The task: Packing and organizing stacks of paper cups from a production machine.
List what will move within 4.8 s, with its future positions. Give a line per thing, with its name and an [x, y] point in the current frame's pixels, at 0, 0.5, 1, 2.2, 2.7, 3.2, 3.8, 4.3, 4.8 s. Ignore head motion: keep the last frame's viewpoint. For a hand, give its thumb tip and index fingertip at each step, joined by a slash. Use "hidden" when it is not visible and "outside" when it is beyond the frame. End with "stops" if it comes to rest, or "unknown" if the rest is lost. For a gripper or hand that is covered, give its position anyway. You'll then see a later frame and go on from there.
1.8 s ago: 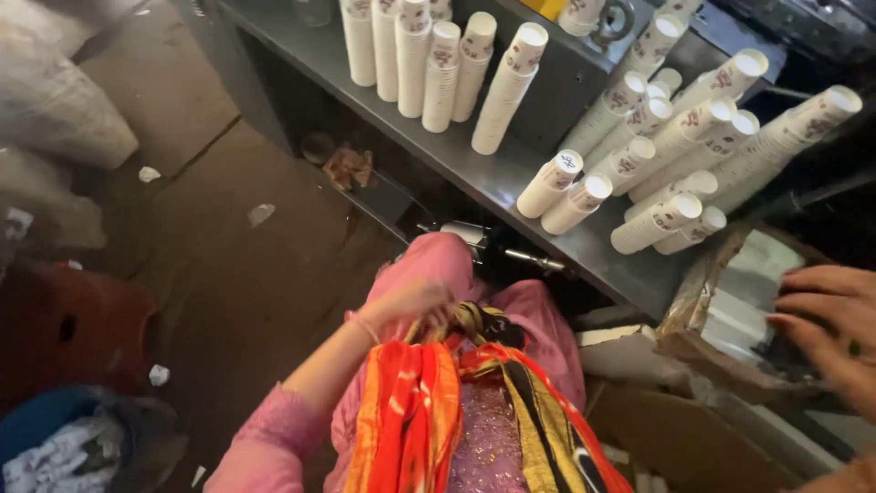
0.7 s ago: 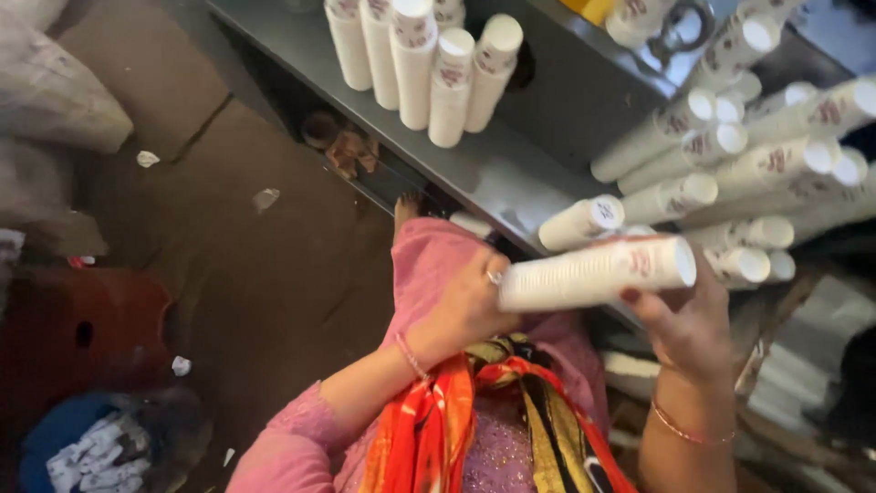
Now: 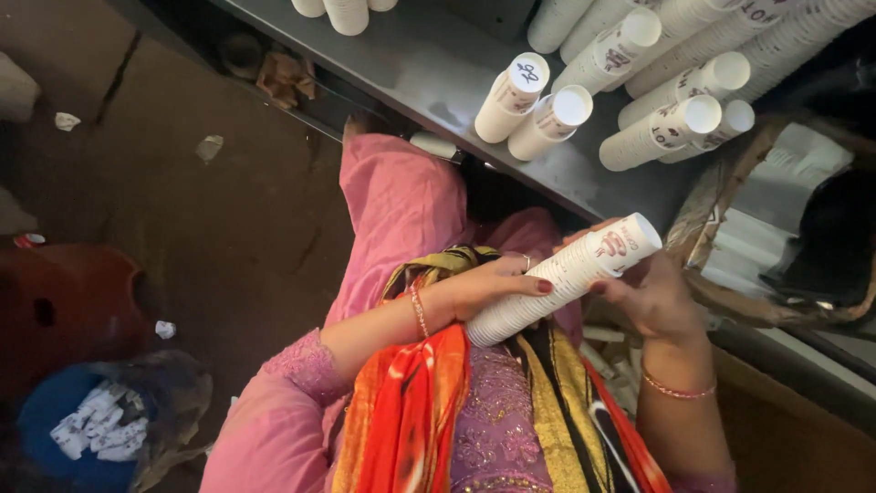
stack of white printed paper cups: [564, 281] [523, 297] [575, 265] [588, 272] [624, 278] [641, 282] [773, 245] [837, 137] [627, 251]
left hand: [548, 290]/[559, 294] [532, 286]/[550, 280] [548, 317]/[541, 278] [518, 308]/[522, 258] [549, 300]/[535, 252] [553, 298]/[537, 243] [542, 280]/[525, 237] [540, 271]/[538, 242] [559, 263]/[571, 274]
right hand: [601, 283]/[590, 234] [587, 232]/[623, 190] [597, 312]/[577, 244] [578, 303]/[580, 247] [605, 311]/[621, 249] [622, 296]/[664, 251] [745, 247]/[786, 214] [760, 165]/[815, 136] [623, 284]/[635, 222]

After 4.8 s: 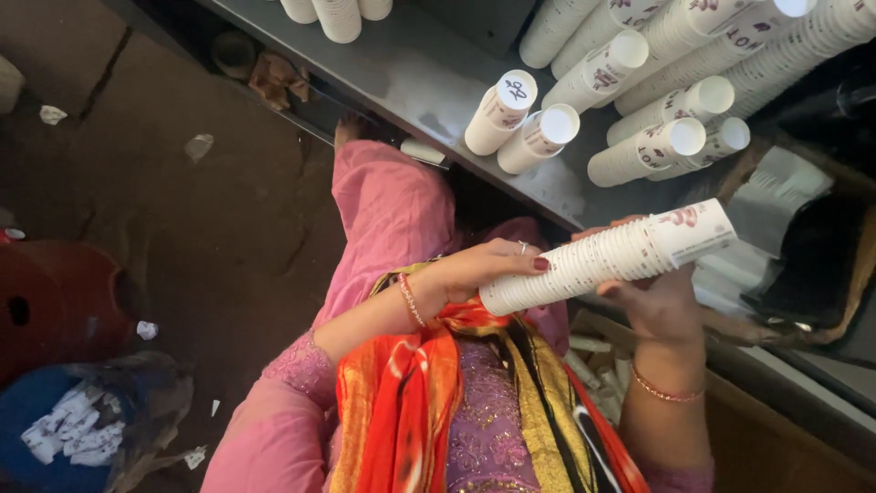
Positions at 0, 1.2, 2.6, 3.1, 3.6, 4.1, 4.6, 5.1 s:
stack of white printed paper cups: [608, 257] [811, 176] [700, 280] [664, 279] [683, 291] [838, 167] [826, 227] [662, 288]
left hand: [543, 269]/[554, 280] [552, 276]/[555, 228] [564, 283]/[561, 230] [572, 295]/[567, 239] [568, 299]/[576, 245] [553, 277]/[557, 224] [558, 276]/[557, 223] [564, 287]/[563, 232]
right hand: [605, 290]/[615, 229] [743, 197]/[819, 167] [667, 292]/[732, 246] [620, 306]/[668, 250] [638, 304]/[688, 262] [818, 188]/outside [771, 227]/[818, 189] [627, 307]/[670, 251]

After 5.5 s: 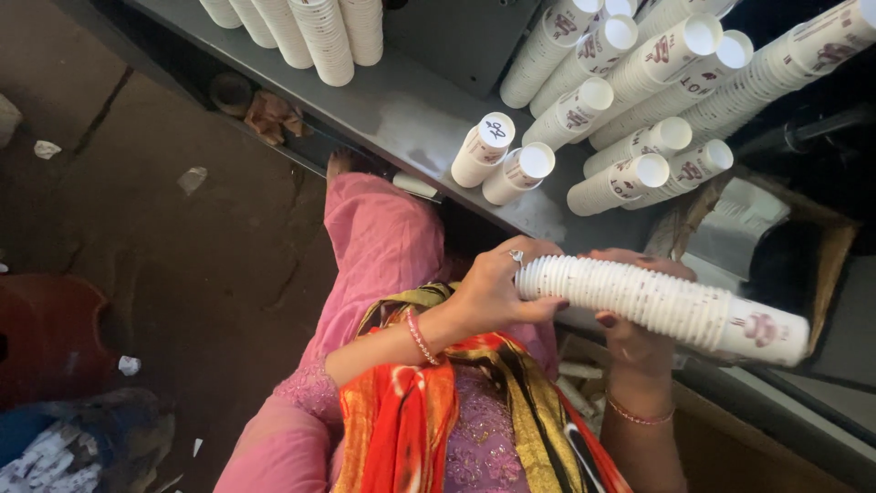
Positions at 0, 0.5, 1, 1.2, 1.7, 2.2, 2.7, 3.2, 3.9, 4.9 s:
stack of white printed paper cups: [660, 304] [696, 294] [802, 145] [788, 215] [668, 288] [674, 289] [661, 281] [642, 295] [794, 209] [629, 257]
left hand: [560, 305]/[556, 255] [554, 305]/[559, 255] [546, 290]/[544, 239] [550, 291]/[549, 239] [552, 296]/[559, 245] [554, 302]/[567, 251] [547, 260]/[570, 273] [564, 290]/[569, 259] [544, 259]/[541, 245] [546, 243]/[564, 279]
right hand: [592, 315]/[638, 264] [645, 297]/[684, 252] [737, 165]/[796, 140] [751, 220]/[793, 194] [612, 302]/[649, 249] [608, 306]/[651, 259] [595, 313]/[625, 254] [583, 314]/[617, 262] [741, 212]/[777, 183] [571, 299]/[581, 254]

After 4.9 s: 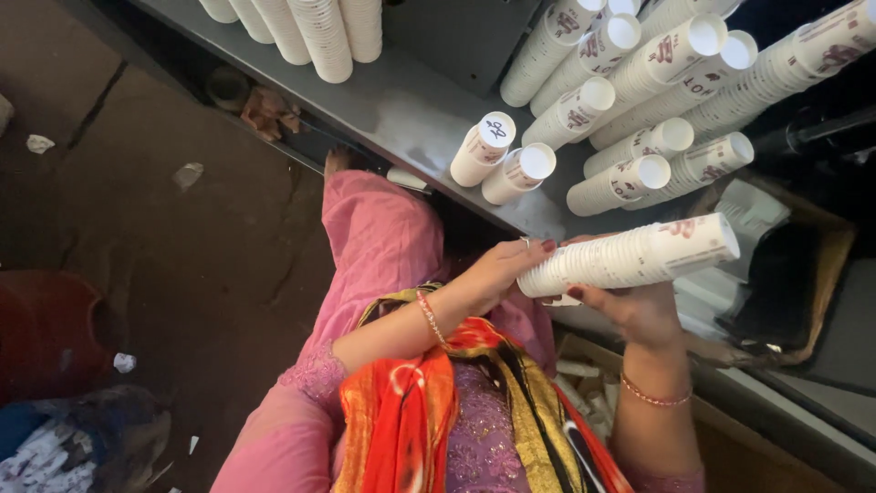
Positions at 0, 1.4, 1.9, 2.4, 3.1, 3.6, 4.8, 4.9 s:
stack of white printed paper cups: [628, 256] [810, 141] [697, 269] [651, 286] [648, 319] [674, 296] [583, 225] [580, 228]
left hand: [546, 242]/[563, 277] [553, 286]/[551, 251] [546, 253]/[560, 275] [539, 255]/[558, 275] [543, 278]/[548, 271] [541, 258]/[552, 260] [558, 251]/[552, 213] [556, 254]/[551, 212]
right hand: [570, 298]/[580, 253] [746, 147]/[793, 129] [640, 279]/[654, 239] [595, 310]/[615, 260] [577, 319]/[617, 274] [600, 302]/[647, 255] [545, 249]/[578, 223] [560, 255]/[585, 228]

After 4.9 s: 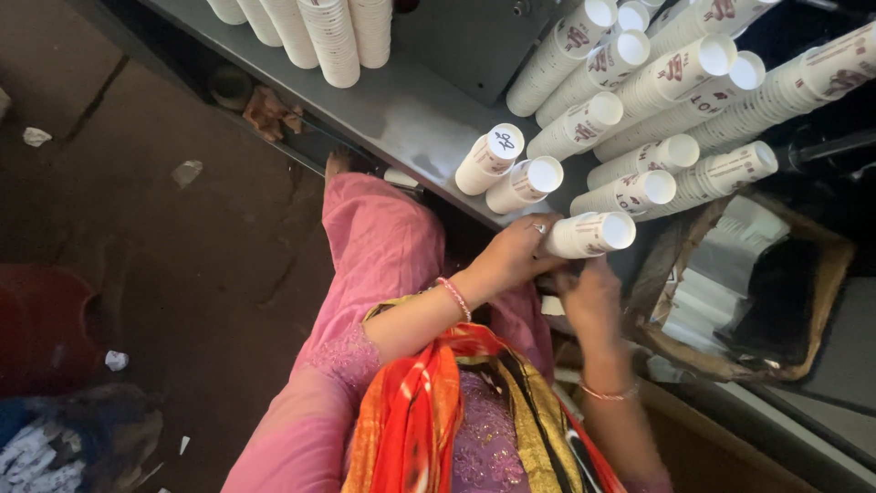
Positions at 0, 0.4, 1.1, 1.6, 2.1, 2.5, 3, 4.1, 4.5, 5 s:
stack of white printed paper cups: [590, 234] [589, 237] [606, 254] [634, 262] [631, 242] [577, 237] [556, 227] [574, 140] stops
left hand: [564, 259]/[561, 217] [560, 261]/[569, 224] [559, 279]/[565, 245] [570, 280]/[571, 239] [565, 263]/[574, 225] [545, 265]/[552, 232] [533, 243]/[527, 242] [558, 246]/[545, 248] [549, 235]/[545, 233] [493, 247]/[495, 243]
right hand: [568, 261]/[594, 234] [603, 263]/[627, 207] [602, 271]/[627, 234] [645, 279]/[683, 244] [646, 250]/[689, 224] [565, 256]/[586, 214] [559, 250]/[577, 207] [714, 88]/[758, 65] outside unknown

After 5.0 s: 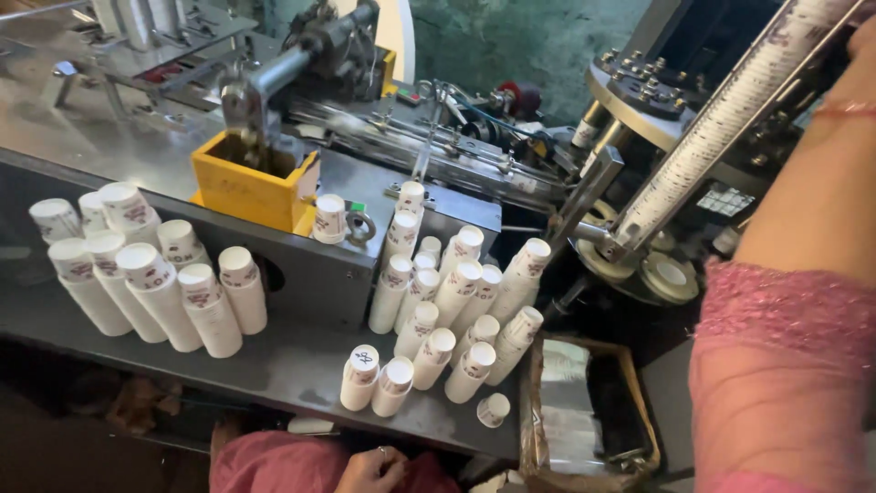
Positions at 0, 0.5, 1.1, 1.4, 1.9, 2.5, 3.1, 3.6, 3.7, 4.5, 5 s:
long stack of white printed paper cups: [698, 186] [689, 205] [474, 363] [498, 377] [516, 382] [500, 382] [502, 379] [482, 384] [479, 384] [499, 380] [491, 379]
left hand: [401, 464]/[403, 459] [306, 378]/[363, 345] [353, 409]/[338, 376] [429, 436]/[416, 400] [426, 433]/[416, 403] [427, 418]/[425, 423] [430, 417]/[428, 425] [389, 414]/[383, 417] [369, 404]/[366, 405] [421, 419]/[415, 433] [419, 419]/[422, 429]

